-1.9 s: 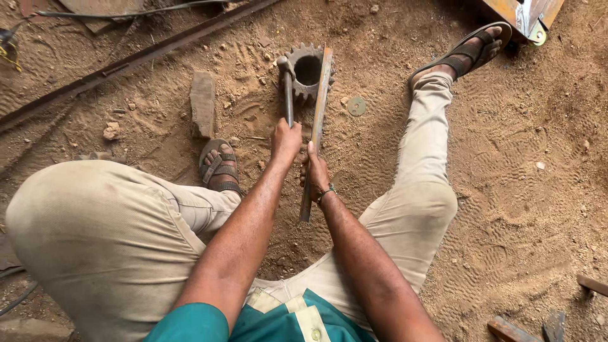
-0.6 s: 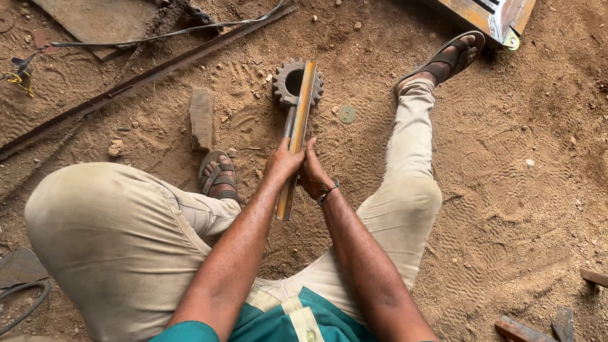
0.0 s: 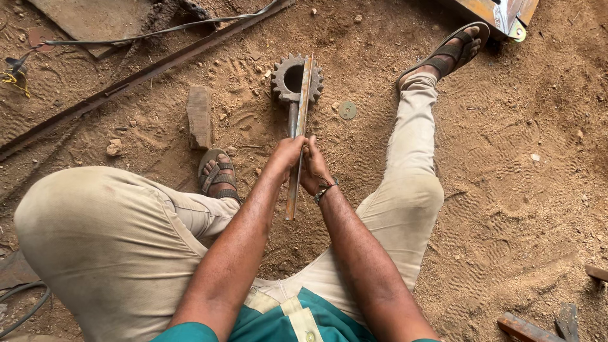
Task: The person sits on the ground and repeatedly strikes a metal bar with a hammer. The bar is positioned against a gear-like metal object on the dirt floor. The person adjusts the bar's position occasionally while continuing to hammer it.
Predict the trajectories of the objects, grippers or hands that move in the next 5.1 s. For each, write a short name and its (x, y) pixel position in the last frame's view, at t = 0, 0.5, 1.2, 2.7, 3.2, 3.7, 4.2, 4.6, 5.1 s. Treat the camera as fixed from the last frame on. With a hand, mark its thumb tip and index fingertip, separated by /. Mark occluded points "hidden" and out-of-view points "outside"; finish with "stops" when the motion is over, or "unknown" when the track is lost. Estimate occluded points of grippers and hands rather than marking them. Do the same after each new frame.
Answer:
rusty angle iron bar: (299, 136) (301, 137) (296, 120) (296, 114) (294, 105) (292, 96) (292, 99) (286, 108) (283, 106)
metal-handled hammer: (293, 128) (298, 131) (305, 156) (308, 132) stops
left hand: (304, 139)/(306, 147) (299, 134)/(305, 148) (292, 119)/(308, 129) (299, 142)/(286, 138) (292, 131)/(296, 132) (294, 106)/(305, 115) (292, 108)/(306, 116) (288, 130)/(295, 140) (284, 155)/(275, 152)
right hand: (317, 138)/(291, 148) (305, 138)/(296, 147) (302, 148)/(299, 145) (303, 144)/(302, 146) stops

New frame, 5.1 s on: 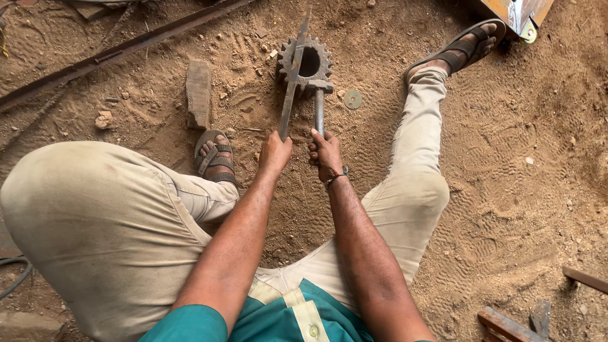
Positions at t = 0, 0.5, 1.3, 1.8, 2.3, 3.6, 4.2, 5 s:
rusty angle iron bar: (291, 89) (299, 80) (305, 83) (307, 99) (302, 98) (305, 91) (305, 92) (322, 95)
metal-handled hammer: (319, 117) (319, 115) (325, 109) (334, 103) (340, 84) (338, 95) (354, 68) (343, 128)
left hand: (288, 141)/(278, 137) (289, 149)/(275, 137) (300, 144)/(299, 145) (299, 143)/(303, 148) (296, 141)/(293, 154) (291, 149)/(280, 144) (290, 152)/(280, 151) (329, 122)/(330, 130)
right hand: (314, 132)/(313, 134) (313, 132)/(314, 135) (324, 125)/(318, 128) (329, 120)/(328, 124) (328, 118)/(334, 115) (333, 117)/(329, 127) (342, 93)/(338, 104) (342, 138)/(332, 146)

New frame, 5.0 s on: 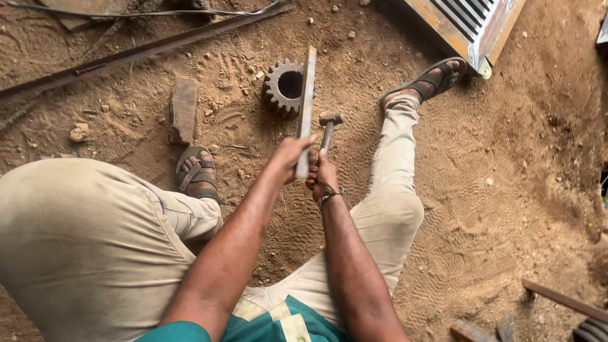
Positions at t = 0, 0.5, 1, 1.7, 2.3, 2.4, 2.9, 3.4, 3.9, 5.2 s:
rusty angle iron bar: (307, 112) (320, 104) (314, 105) (295, 111) (282, 130) (281, 128) (280, 128) (275, 118) (310, 99) (311, 104)
metal-handled hammer: (326, 144) (325, 157) (323, 156) (322, 155) (327, 125) (341, 96) (339, 86) (325, 109) (329, 153) (320, 153)
left hand: (313, 138)/(314, 146) (323, 115)/(328, 121) (316, 124)/(319, 131) (279, 168)/(270, 163) (267, 191)/(257, 192) (263, 190)/(253, 191) (263, 190)/(252, 193) (266, 184)/(257, 185) (322, 101)/(323, 111) (313, 123)/(302, 122)
right hand: (324, 154)/(315, 161) (320, 160)/(316, 170) (321, 158)/(315, 169) (323, 160)/(316, 170) (324, 137)/(316, 150) (332, 121)/(321, 131) (333, 110)/(327, 116) (324, 123)/(318, 135) (325, 152)/(323, 162) (318, 154)/(316, 165)

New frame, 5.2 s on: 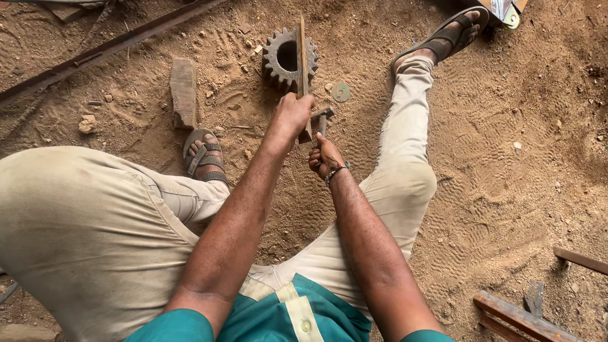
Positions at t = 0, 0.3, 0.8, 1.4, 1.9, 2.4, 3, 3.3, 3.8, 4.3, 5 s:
rusty angle iron bar: (303, 81) (297, 81) (293, 88) (294, 88) (289, 93) (289, 92) (290, 94) (292, 98) stops
metal-handled hammer: (321, 133) (322, 133) (322, 131) (320, 132) (324, 118) (329, 69) (316, 81) (347, 51) (339, 61) (353, 65) (332, 60)
left hand: (307, 101)/(297, 101) (301, 115)/(284, 109) (294, 136)/(283, 134) (299, 135)/(283, 126) (278, 151)/(269, 149) (271, 151)/(270, 162) (268, 157)/(267, 162) (264, 156)/(263, 162) (262, 158)/(260, 163) stops
right hand: (320, 134)/(318, 146) (320, 134)/(318, 146) (322, 134)/(317, 146) (321, 135)/(317, 147) (324, 125)/(318, 138) (315, 94)/(312, 102) (315, 95)/(317, 99) (335, 83)/(327, 96) (334, 86)/(327, 98) (349, 82)/(338, 99) (329, 90)/(321, 101)

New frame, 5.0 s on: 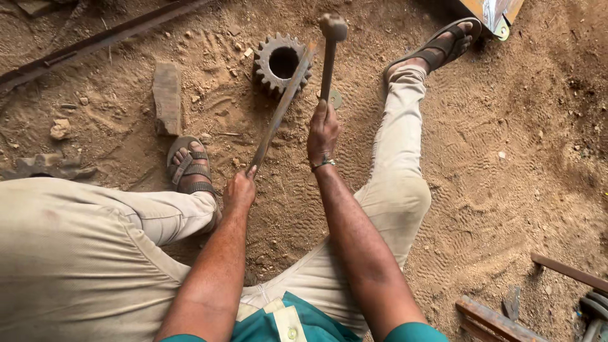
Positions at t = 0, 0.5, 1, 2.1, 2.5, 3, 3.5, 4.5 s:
rusty angle iron bar: (281, 110) (283, 107) (281, 105) (285, 107) (287, 106) (300, 113) (302, 109) (272, 111)
metal-handled hammer: (327, 74) (352, 69) (320, 79) (322, 80) (310, 104) (319, 127) (316, 129) (316, 131)
left hand: (250, 174)/(245, 176) (253, 169)/(248, 172) (258, 170)/(256, 178) (258, 169)/(255, 177) (260, 171)/(257, 176) (293, 150)/(298, 166) (296, 131)/(304, 152) (255, 173)/(254, 179)
right hand: (323, 106)/(314, 115) (341, 104)/(328, 115) (322, 107)/(314, 118) (322, 109)/(313, 121) (316, 119)/(307, 138) (321, 136)/(314, 150) (314, 140)/(309, 151) (313, 139)/(308, 152)

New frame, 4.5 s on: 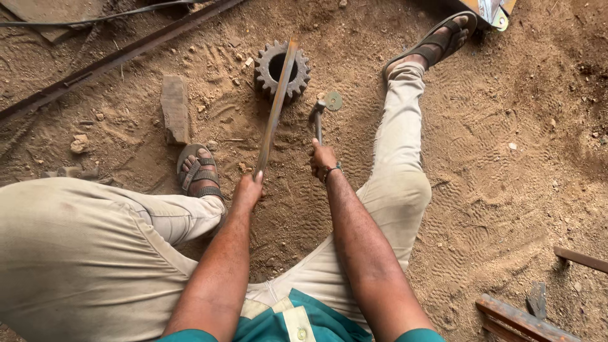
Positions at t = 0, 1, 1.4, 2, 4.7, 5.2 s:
rusty angle iron bar: (275, 114) (277, 113) (278, 108) (288, 99) (318, 95) (305, 105)
metal-handled hammer: (318, 130) (320, 64) (307, 87) (310, 137) (312, 164) (307, 170)
left hand: (261, 174)/(261, 180) (269, 167)/(264, 185) (267, 168)/(265, 183) (295, 111)/(304, 119) (432, 71)/(426, 76) (312, 129)/(310, 135)
right hand: (316, 139)/(312, 152) (316, 93)/(310, 106) (307, 107)/(302, 117) (305, 149)/(302, 159) (307, 191)/(315, 186) (292, 171)/(303, 167)

